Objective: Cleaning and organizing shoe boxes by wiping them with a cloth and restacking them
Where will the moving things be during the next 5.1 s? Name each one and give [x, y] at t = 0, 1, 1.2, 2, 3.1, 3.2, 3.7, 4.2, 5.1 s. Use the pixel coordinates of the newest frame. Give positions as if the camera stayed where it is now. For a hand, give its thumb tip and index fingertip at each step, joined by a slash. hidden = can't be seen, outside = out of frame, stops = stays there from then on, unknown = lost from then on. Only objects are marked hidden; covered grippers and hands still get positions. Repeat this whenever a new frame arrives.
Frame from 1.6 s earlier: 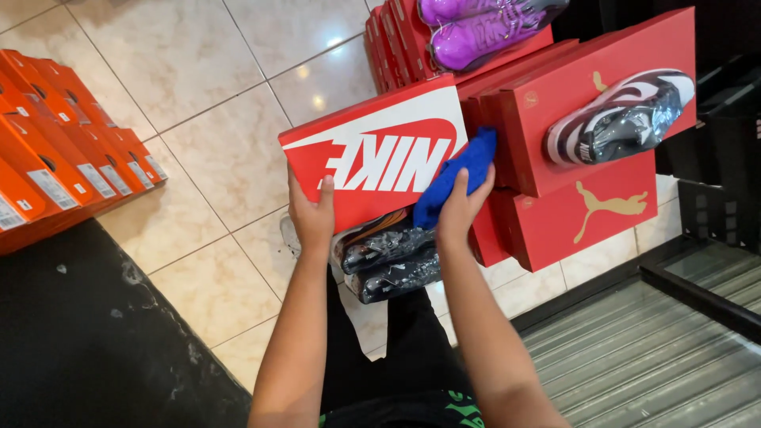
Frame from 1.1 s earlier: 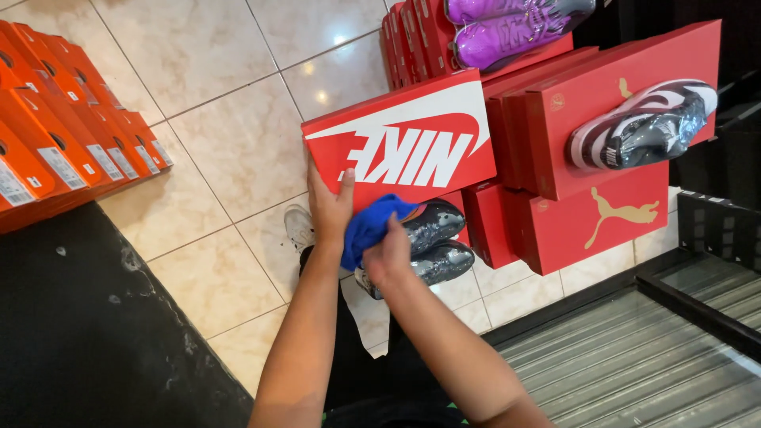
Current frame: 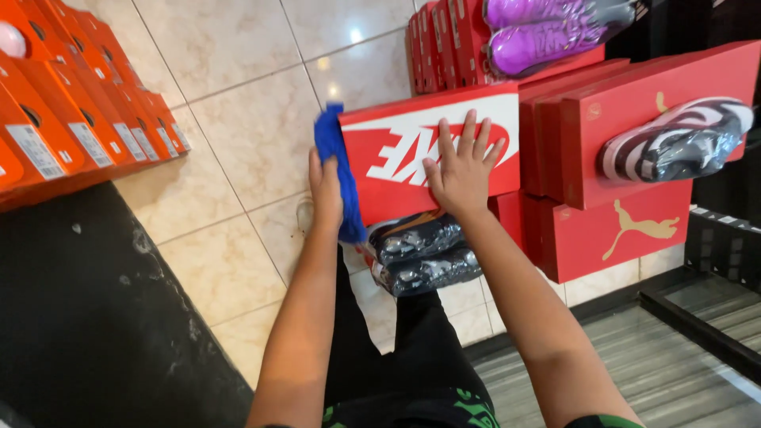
blue cloth: [338, 172] [335, 210] [322, 210] [455, 236] [413, 241] [416, 242] [241, 236] [351, 236] [371, 273]
red Nike shoe box: [428, 155] [435, 147] [443, 175] [439, 194] [435, 200] [438, 199] [465, 205] [439, 166] [470, 186]
left hand: [335, 154]/[319, 140] [337, 203]/[334, 180] [306, 215]/[306, 183] [522, 254]/[541, 252] [412, 267]/[430, 249] [425, 275]/[441, 254] [202, 210]/[177, 199] [396, 186]/[364, 169] [390, 220]/[388, 189]
right hand: [425, 158]/[443, 121] [575, 144]/[565, 125] [636, 205]/[573, 177] [548, 263]/[542, 234] [543, 264]/[536, 240] [550, 261]/[540, 238] [629, 254]/[589, 217] [490, 131]/[498, 125] [673, 220]/[667, 129]

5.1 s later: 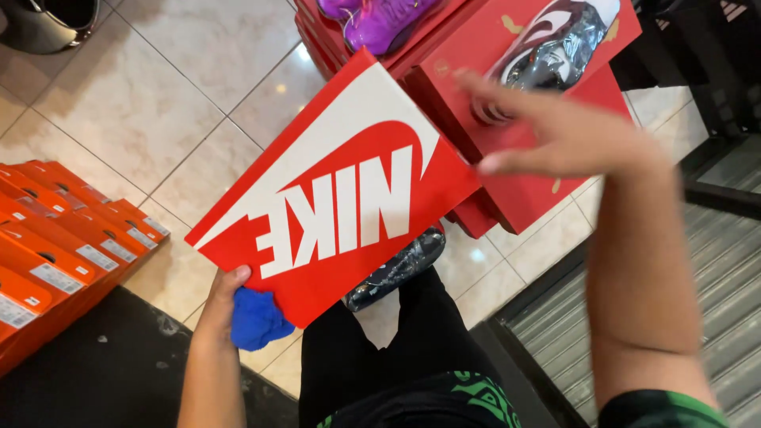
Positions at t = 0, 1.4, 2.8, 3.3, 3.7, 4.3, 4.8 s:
blue cloth: [258, 319] [335, 317] [493, 160] [539, 174] [467, 184] [401, 284] [333, 204]
red Nike shoe box: [335, 196] [431, 159] [578, 42] [579, 44] [554, 79] stops
black and white sneaker in plastic wrap: [549, 53] [614, 81] [589, 51] stops
left hand: [248, 268]/[261, 230] [392, 231]/[347, 199] [525, 75]/[476, 74] [583, 67]/[527, 94] [452, 113]/[432, 108] [360, 265]/[374, 254] [252, 238]/[244, 230]
right hand: [482, 172]/[457, 75] [643, 167]/[623, 63] outside outside outside [408, 310]/[401, 269] [327, 215]/[338, 181]

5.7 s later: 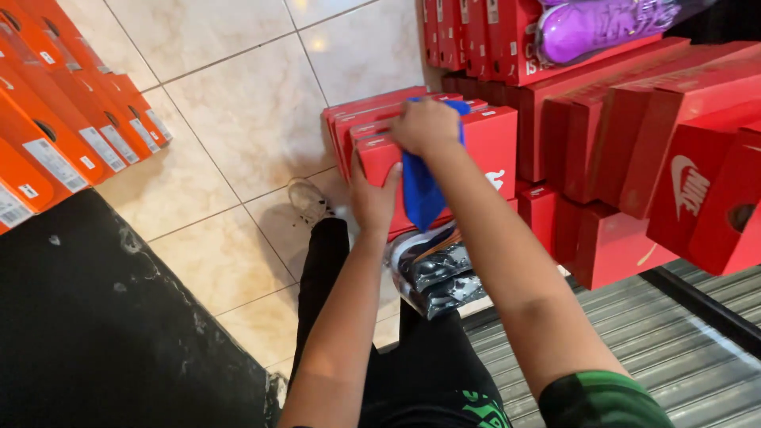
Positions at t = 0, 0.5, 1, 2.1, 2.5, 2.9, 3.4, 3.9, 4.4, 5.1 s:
blue cloth: [424, 172] [457, 162] [470, 137] [486, 180] [509, 159] [439, 161] [449, 156] [375, 161] [354, 157] [437, 154]
red Puma shoe box with white logo: [440, 166] [428, 168] [419, 157] [436, 150] [437, 150] [437, 148] [431, 149] [422, 140] [423, 139] [412, 137]
left hand: [400, 165]/[356, 148] [396, 162]/[353, 149] [389, 147]/[351, 136] [389, 143]/[352, 134] [393, 142]/[355, 132] [389, 145]/[347, 133] [456, 200]/[468, 156] [393, 186]/[386, 160] [341, 197]/[331, 190] [452, 186]/[431, 177]
right hand: [395, 118]/[404, 117] [439, 106]/[444, 101] [455, 95]/[450, 72] [504, 152]/[506, 146] [533, 145]/[546, 119] [453, 197]/[442, 186] [487, 127]/[512, 95] [477, 124]/[503, 98] stops

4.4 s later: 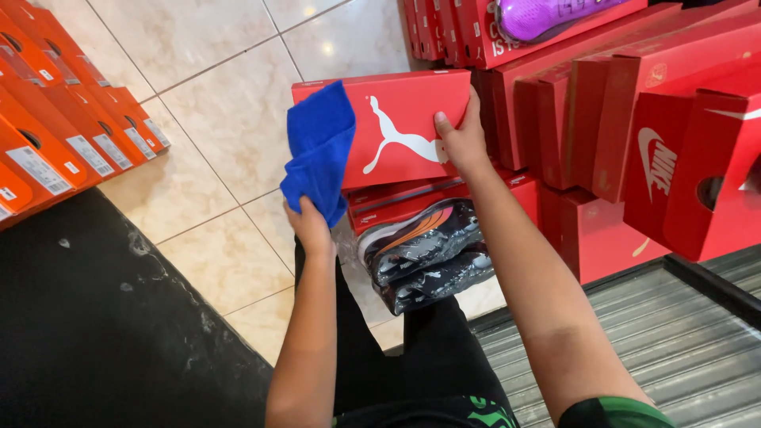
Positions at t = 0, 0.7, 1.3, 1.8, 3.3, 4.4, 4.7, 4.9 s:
blue cloth: [319, 152] [404, 146] [403, 151] [426, 179] [351, 127] [487, 124] [586, 135] [527, 144]
red Puma shoe box with white logo: [386, 131] [374, 129] [374, 127] [375, 127] [383, 128] [387, 124] [398, 145] [400, 166]
left hand: [306, 193]/[298, 186] [419, 178]/[402, 170] [415, 185]/[402, 185] [454, 181]/[436, 179] [347, 145]/[335, 129] [340, 154]/[278, 118] [327, 209]/[318, 191] [314, 234]/[333, 229]
right hand: [438, 108]/[465, 80] [435, 109]/[465, 82] [433, 108]/[464, 79] [433, 107]/[462, 80] [362, 182]/[354, 133] [491, 116]/[491, 90] [557, 174]/[580, 153] [518, 183]/[540, 150]

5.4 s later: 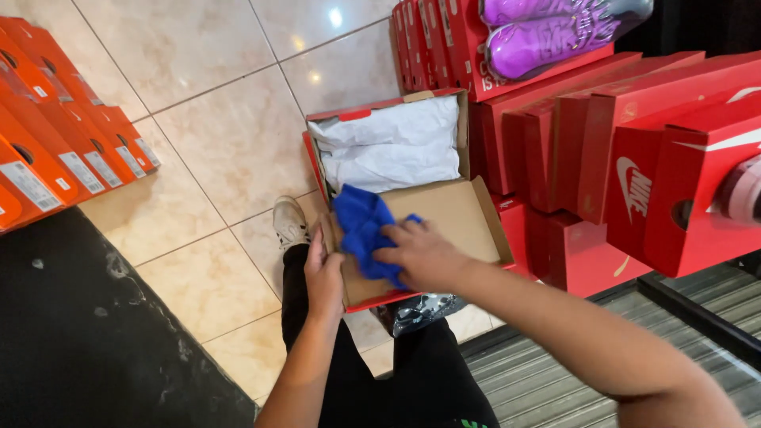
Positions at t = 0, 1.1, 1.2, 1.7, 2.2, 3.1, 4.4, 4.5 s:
blue cloth: [367, 232] [527, 188] [493, 154] [502, 159] [453, 198] [261, 333] [195, 231] [195, 234]
red Puma shoe box with white logo: [398, 190] [385, 153] [387, 152] [383, 145] [371, 153] [199, 294] [145, 229] [144, 230]
left hand: [346, 254]/[322, 217] [305, 205]/[317, 176] [328, 168]/[306, 143] [327, 148]/[301, 132] [315, 157]/[296, 129] [137, 339]/[140, 327] [159, 241]/[142, 230] [156, 243]/[140, 230]
right hand: [404, 272]/[375, 256] [533, 156]/[513, 139] [489, 143]/[505, 109] [519, 143]/[520, 130] [428, 166]/[430, 144] [210, 329]/[228, 287] [173, 222]/[174, 207] [173, 225]/[177, 209]

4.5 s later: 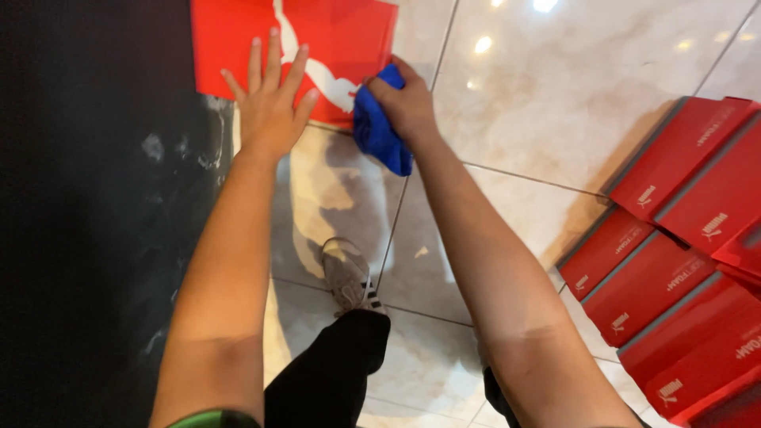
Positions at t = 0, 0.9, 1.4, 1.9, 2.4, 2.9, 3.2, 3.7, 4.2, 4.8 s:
blue cloth: [380, 122] [478, 279] hidden outside outside outside outside outside outside outside
red Puma shoe box with white logo: [294, 53] [276, 35] stops
left hand: [314, 90]/[306, 46] [443, 241]/[454, 247] unknown
right hand: [369, 79]/[383, 56] [495, 275]/[538, 234] unknown

